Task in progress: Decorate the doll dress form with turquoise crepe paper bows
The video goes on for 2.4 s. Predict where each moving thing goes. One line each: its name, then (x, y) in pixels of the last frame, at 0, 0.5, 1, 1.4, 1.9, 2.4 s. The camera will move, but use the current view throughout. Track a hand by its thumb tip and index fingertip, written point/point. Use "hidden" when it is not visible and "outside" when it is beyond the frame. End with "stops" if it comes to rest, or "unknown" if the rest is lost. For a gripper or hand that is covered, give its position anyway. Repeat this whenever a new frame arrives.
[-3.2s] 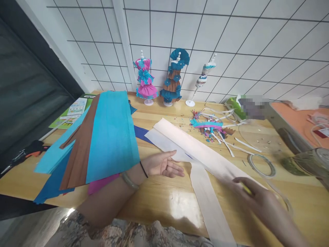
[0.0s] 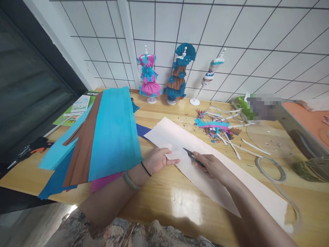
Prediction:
scissors: (193, 156) (192, 156) (190, 153) (189, 152) (187, 151) (185, 151)
right hand: (194, 151)/(197, 165) (192, 151)/(199, 164) (189, 149)/(194, 162) (187, 147)/(192, 161) (186, 146)/(191, 159) (183, 145)/(190, 157)

